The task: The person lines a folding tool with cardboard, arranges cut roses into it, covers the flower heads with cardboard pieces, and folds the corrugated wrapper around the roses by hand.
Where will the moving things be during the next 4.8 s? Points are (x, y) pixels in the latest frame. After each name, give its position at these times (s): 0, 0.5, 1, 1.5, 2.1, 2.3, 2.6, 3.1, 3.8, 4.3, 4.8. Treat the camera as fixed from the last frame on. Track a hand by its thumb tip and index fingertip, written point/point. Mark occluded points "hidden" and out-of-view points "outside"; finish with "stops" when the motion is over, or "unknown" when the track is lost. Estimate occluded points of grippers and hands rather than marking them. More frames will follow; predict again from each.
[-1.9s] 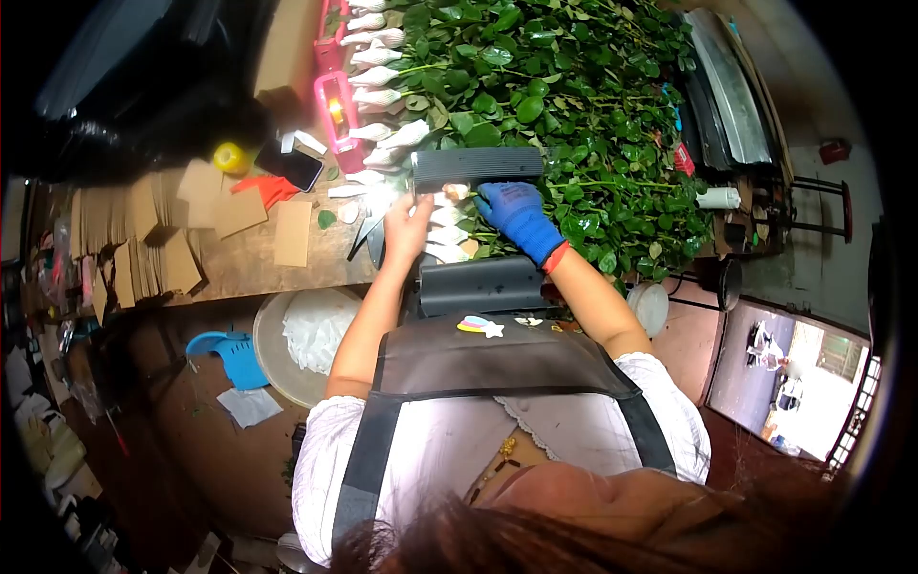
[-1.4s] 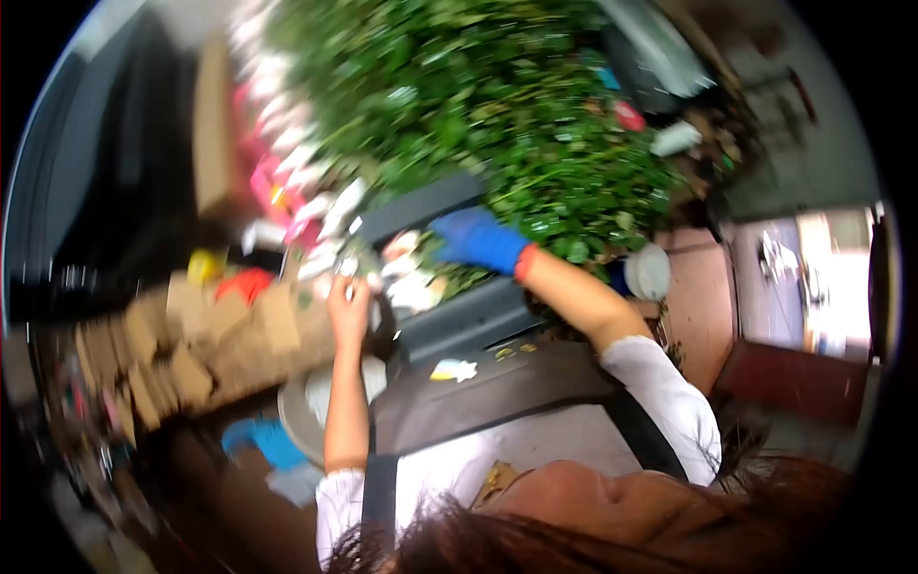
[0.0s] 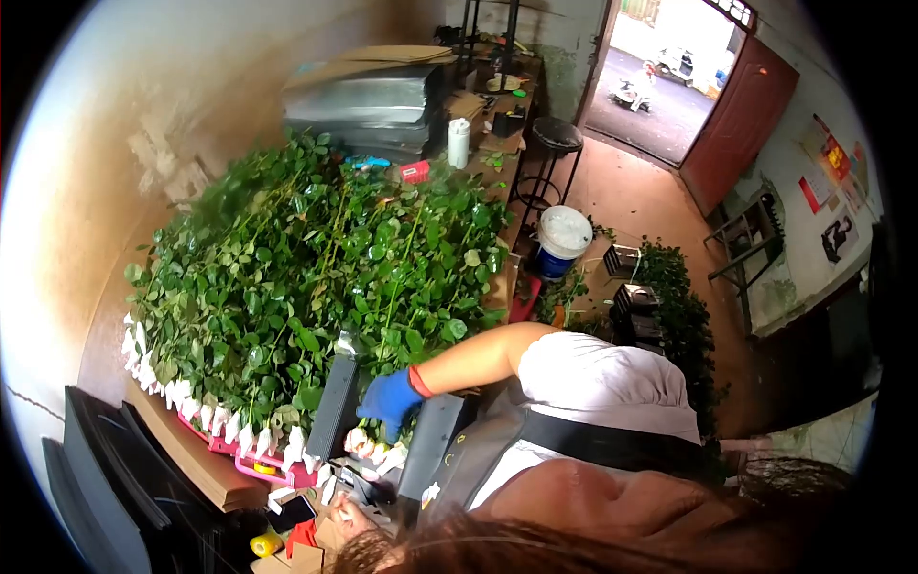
bunch of white net sleeves: (330, 489) (378, 461) (444, 573) hidden hidden hidden hidden hidden hidden hidden hidden
leafy pale pink rose: hidden hidden (393, 398) (371, 382) (461, 201) (524, 225) hidden hidden hidden hidden hidden
leafy rose with white net: hidden hidden hidden hidden hidden hidden hidden hidden (335, 321) (269, 319) (308, 310)
left hand: (347, 490)/(354, 497) (382, 462)/(393, 469) (456, 556)/(449, 566) (355, 470)/(341, 460) (376, 451)/(360, 438) (375, 450)/(352, 434) stops
right hand: (396, 441)/(368, 414) (412, 437)/(363, 415) (380, 429)/(360, 410) (367, 409)/(354, 396) (496, 241)/(480, 220) (513, 274)/(496, 254) (378, 339)/(359, 331) (331, 315)/(325, 310) (346, 314)/(340, 309) (278, 255)/(262, 254) (320, 250)/(297, 243)

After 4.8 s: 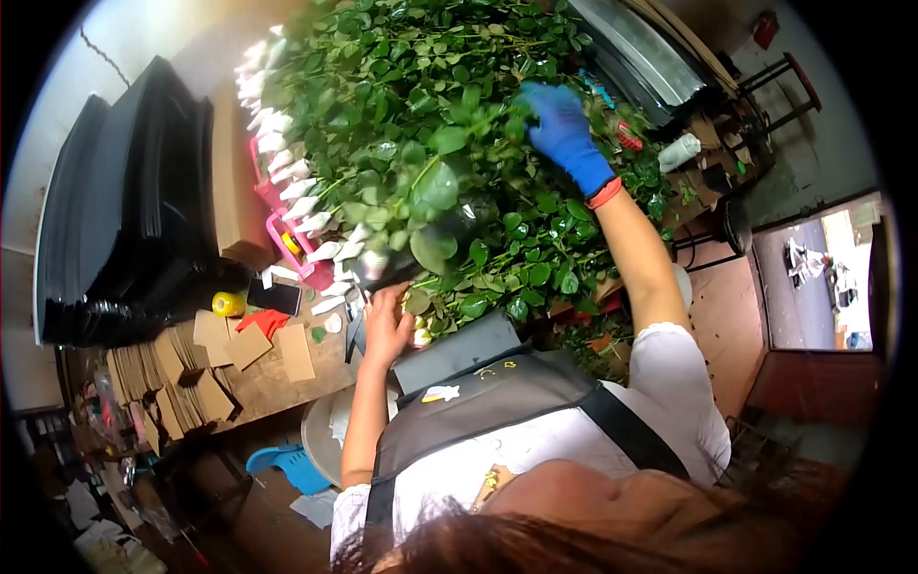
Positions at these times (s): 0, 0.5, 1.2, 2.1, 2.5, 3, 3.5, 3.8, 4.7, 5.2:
black corrugated wrapper: (456, 352) (456, 352) (456, 352) (456, 352) (456, 352) (434, 363) (430, 359) (437, 355) stops
leafy rose with white net: (473, 155) (470, 175) hidden hidden hidden hidden hidden hidden hidden hidden
leafy pink rose: hidden hidden (436, 162) (463, 308) (474, 260) (444, 261) stops
white net sleeve: hidden hidden (298, 207) (361, 354) (342, 440) hidden hidden hidden hidden hidden
left hand: (405, 315)/(403, 285) (405, 314)/(404, 286) (407, 315)/(406, 287) (328, 361)/(338, 353) (363, 442)/(351, 439) (417, 376)/(394, 345) (379, 345)/(377, 337) (403, 327)/(376, 304) (419, 328)/(394, 298) (416, 321)/(400, 305)
right hand: (532, 121)/(519, 97) (499, 147)/(487, 129) (464, 148)/(458, 136) (552, 273)/(514, 268) (542, 243)/(518, 231) (469, 347)/(442, 315) (439, 341)/(434, 324) (427, 331)/(431, 322) (428, 321)/(428, 311) (426, 306)/(424, 299)

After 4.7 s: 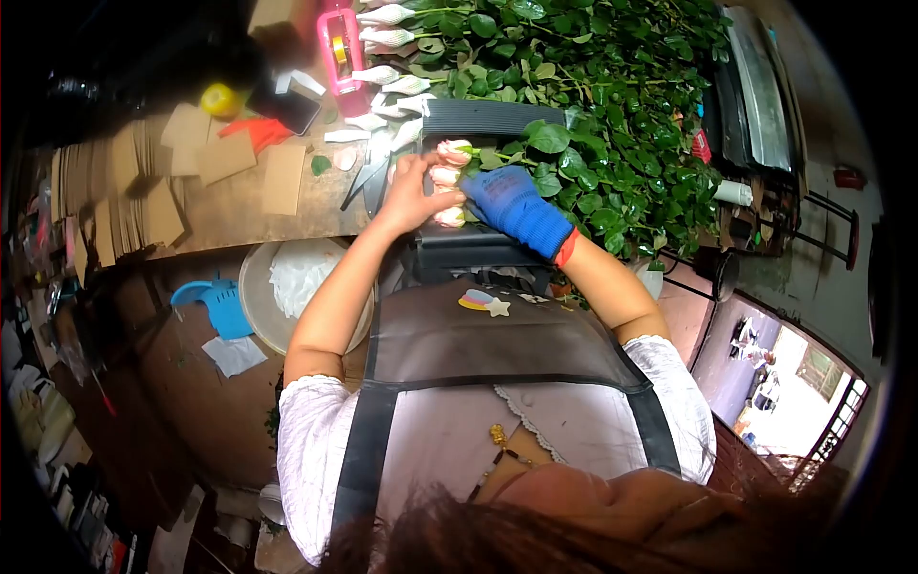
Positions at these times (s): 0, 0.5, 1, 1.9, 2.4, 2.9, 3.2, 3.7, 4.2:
left hand: (457, 206)/(441, 160) (457, 196)/(444, 171) (457, 182)/(442, 165) (457, 185)/(444, 159) (444, 187)/(426, 166) (448, 177)/(450, 169) (446, 173)/(447, 162) (442, 179)/(453, 169) (446, 181)/(449, 179)
right hand: (471, 202)/(474, 192) (476, 185)/(476, 177) (473, 164)/(478, 152) (472, 170)/(474, 154) (482, 175)/(480, 157) (484, 178)/(478, 158) stops

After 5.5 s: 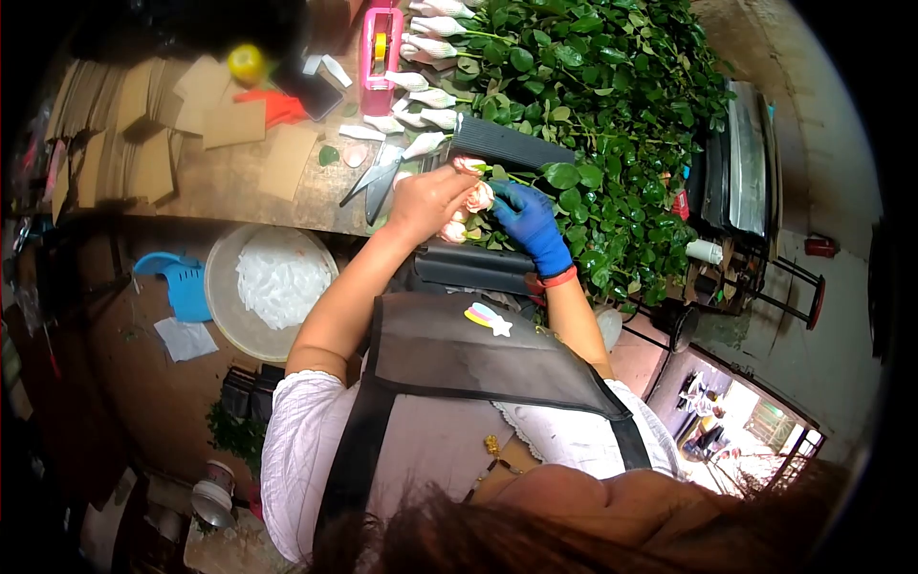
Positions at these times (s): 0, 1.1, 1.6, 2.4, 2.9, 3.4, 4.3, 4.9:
leafy pink rose: (528, 207) (517, 200) (514, 203) (518, 204) (512, 194) stops
left hand: (470, 190)/(476, 180) (462, 208)/(449, 191) (460, 208)/(445, 192) (467, 187)/(448, 174) (468, 190)/(454, 177) (464, 189)/(444, 165) (460, 195)/(437, 171) (459, 221)/(433, 206)
right hand: (489, 203)/(490, 186) (484, 189)/(487, 181) (481, 197)/(485, 184) (491, 189)/(488, 183) (485, 194)/(480, 168) (477, 190)/(475, 168) (468, 236)/(463, 229) (476, 211)/(484, 202)

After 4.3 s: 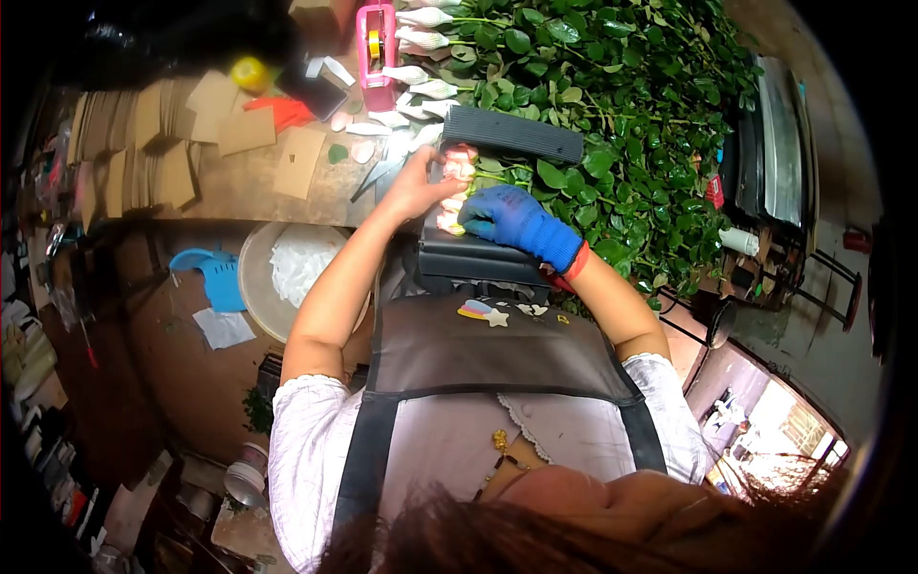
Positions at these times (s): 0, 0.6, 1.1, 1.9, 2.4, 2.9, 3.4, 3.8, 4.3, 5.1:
black corrugated wrapper: (478, 254) (478, 254) (478, 254) (478, 254) (478, 254) (499, 268) (495, 195) (494, 195) (508, 191) (513, 165)
left hand: (463, 186)/(441, 162) (463, 213)/(439, 198) (461, 214)/(443, 203) (458, 194)/(443, 200) (461, 211)/(443, 193) (449, 202)/(435, 187) (432, 193)/(423, 185) (461, 194)/(476, 173) (493, 218)/(514, 174) (494, 203)/(514, 169)
right hand: (472, 228)/(467, 220) (481, 202)/(490, 192) (484, 204)/(493, 192) (477, 210)/(480, 207) (478, 191)/(468, 168) (556, 282)/(554, 292) (570, 266)/(545, 238) (499, 206)/(514, 183) (514, 234)/(527, 216) (386, 220)/(370, 192)

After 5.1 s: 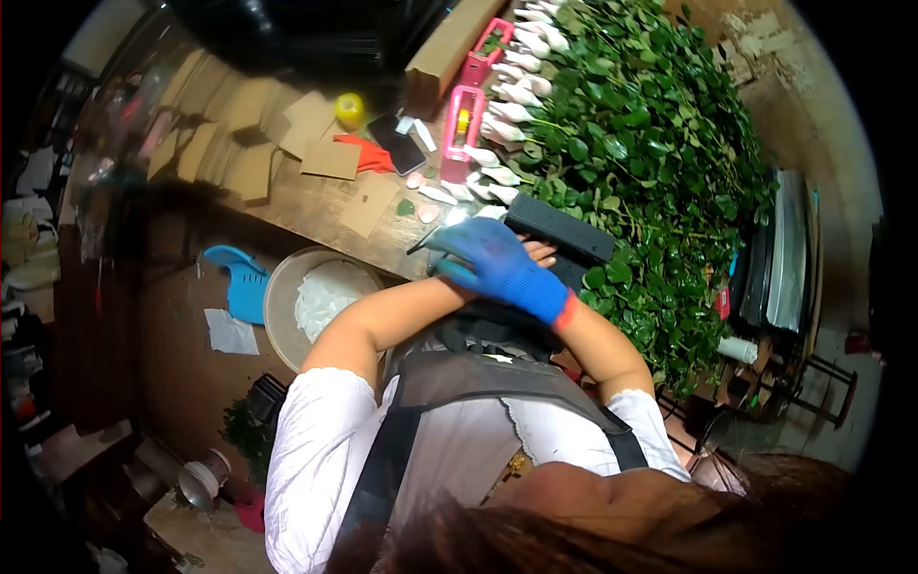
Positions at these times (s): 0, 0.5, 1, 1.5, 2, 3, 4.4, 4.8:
black corrugated wrapper: (555, 254) (551, 255) (565, 272) (589, 275) (628, 275) stops
brown cardboard piece: (369, 204) (359, 218) (525, 273) (518, 272) (520, 259) stops
leafy rose with white net: hidden hidden hidden hidden (619, 253) (624, 338) (596, 338) (596, 338)
left hand: (531, 284)/(553, 258) (532, 279)/(553, 256) (532, 289)/(551, 267) (502, 279)/(516, 271) (517, 290)/(527, 278) (511, 310)/(519, 294) (510, 314)/(532, 278) (521, 299)/(534, 281)
right hand: (448, 272)/(441, 246) (372, 211)/(366, 208) (541, 279)/(539, 285) (536, 280)/(546, 284) (623, 254)/(624, 246) (642, 335)/(642, 317) (643, 345)/(634, 334) (611, 212)/(607, 203)

